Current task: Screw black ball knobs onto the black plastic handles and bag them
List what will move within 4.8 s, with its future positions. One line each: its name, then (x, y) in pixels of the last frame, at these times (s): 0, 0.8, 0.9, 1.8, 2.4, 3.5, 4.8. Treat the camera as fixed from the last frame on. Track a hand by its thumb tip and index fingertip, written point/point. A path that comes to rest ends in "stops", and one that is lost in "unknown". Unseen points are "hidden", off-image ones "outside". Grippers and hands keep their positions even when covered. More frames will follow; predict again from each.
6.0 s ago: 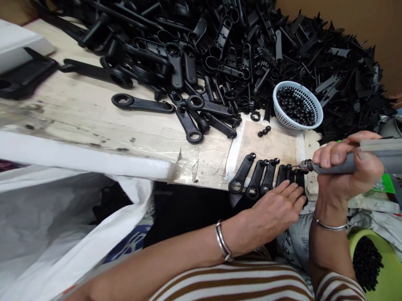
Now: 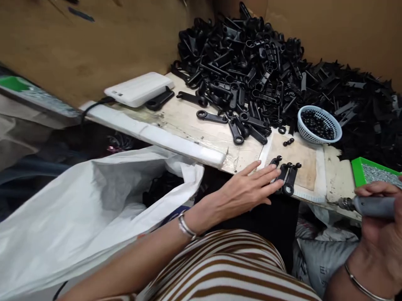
grey electric screwdriver: hidden (350, 164) (346, 161) (336, 154) (329, 150) (329, 155) hidden
left hand: (269, 197)/(278, 183) (283, 198)/(293, 189) (282, 198)/(294, 190) (281, 198)/(294, 190) (282, 198)/(294, 189) (285, 193)/(294, 189) (282, 195)/(294, 189)

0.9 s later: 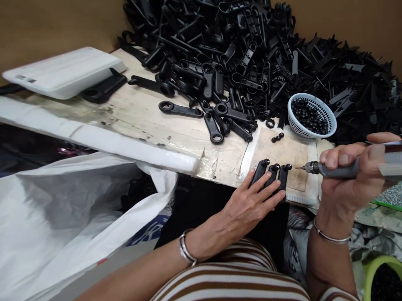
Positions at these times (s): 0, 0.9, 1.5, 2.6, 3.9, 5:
grey electric screwdriver: (345, 170) (334, 160) (326, 156) (326, 165) hidden (305, 150)
right hand: (365, 143)/(373, 142) (328, 134)/(348, 135) (315, 135)/(326, 143) (312, 151)/(335, 140) unknown

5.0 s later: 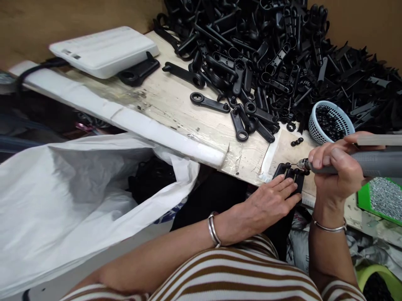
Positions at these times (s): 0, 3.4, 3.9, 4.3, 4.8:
black plastic handle with ball knob: (280, 171) (134, 185) hidden hidden hidden
black plastic handle with ball knob: (290, 175) (134, 185) hidden hidden hidden
black plastic handle with ball knob: (299, 181) (134, 185) hidden hidden hidden
black plastic handle: (264, 131) (264, 131) (264, 131) (264, 131) (273, 140)
black plastic handle: (239, 125) (239, 125) (239, 125) (247, 129) (249, 140)
left hand: (291, 200)/(299, 196) (147, 171)/(118, 186) (212, 133)/(216, 131) (252, 145)/(266, 118) (261, 167)/(267, 150)

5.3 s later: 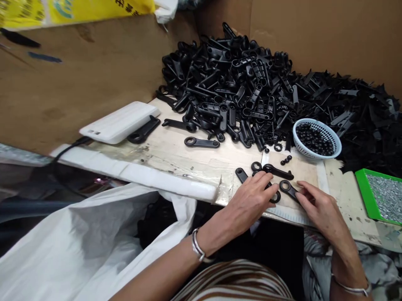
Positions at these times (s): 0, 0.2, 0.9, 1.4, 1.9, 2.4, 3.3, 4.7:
black plastic handle: (291, 191) (307, 198) (328, 211) (342, 221) (341, 219) (337, 222) stops
black plastic handle: (271, 195) (271, 195) (298, 216) (302, 194) (313, 206) (315, 217) stops
black plastic handle: (278, 172) (278, 172) (278, 172) (278, 172) (278, 172) (278, 172) (309, 209) (304, 211)
black plastic handle: (259, 171) (259, 172) (266, 178) (266, 178) (266, 178) (260, 174) (280, 203) (291, 209)
black plastic handle: (244, 178) (243, 177) (243, 180) (243, 180) (243, 180) (243, 180) (243, 180) (247, 185)
left hand: (270, 203)/(278, 190) (271, 198)/(278, 190) (303, 224)/(315, 205) (298, 222)/(317, 215) (316, 241)/(325, 233) (262, 189)/(274, 183) (284, 181)/(281, 188) (255, 200)/(258, 192)
right hand: (298, 193)/(295, 184) (313, 196)/(312, 191) (329, 207)/(323, 202) (326, 202)/(318, 199) (328, 204)/(320, 198) (324, 199)/(322, 190) (317, 206)/(304, 200) (309, 230)/(306, 221)

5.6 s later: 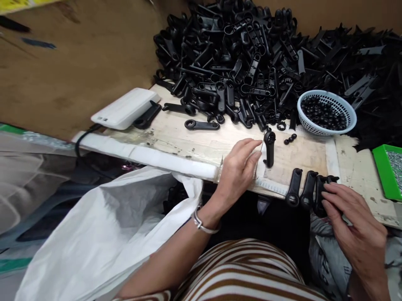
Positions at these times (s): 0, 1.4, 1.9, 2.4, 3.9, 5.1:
black plastic handle: (269, 148) (281, 185) (281, 185) (281, 185) (282, 181) (284, 183)
black plastic handle: hidden hidden (260, 119) (277, 150) (271, 178) (272, 179)
left hand: (258, 151)/(263, 142) (279, 172)/(275, 171) (259, 125)/(262, 131) (287, 155)/(284, 155) (268, 175)/(267, 178) (289, 205)/(290, 197)

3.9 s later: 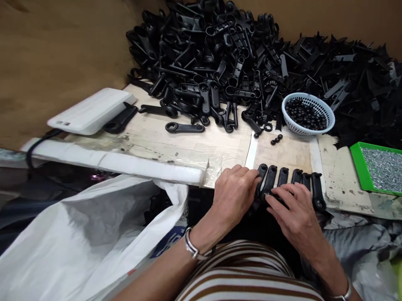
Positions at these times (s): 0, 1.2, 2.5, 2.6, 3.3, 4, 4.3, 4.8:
black ball knob: (280, 136) (285, 139) (324, 173) (324, 173) (323, 173) (329, 176) (328, 175) (322, 174)
left hand: (256, 176)/(255, 179) (277, 204)/(277, 196) (318, 213)/(326, 210) (318, 213)/(325, 210) (316, 213)/(326, 210) (317, 213)/(324, 212) stops
right hand: (273, 206)/(266, 198) (287, 142)/(281, 140) (323, 177)/(321, 171) (323, 177)/(321, 171) (323, 177)/(318, 174) (329, 179)/(327, 173) (326, 180)/(327, 173) (325, 180)/(317, 175)

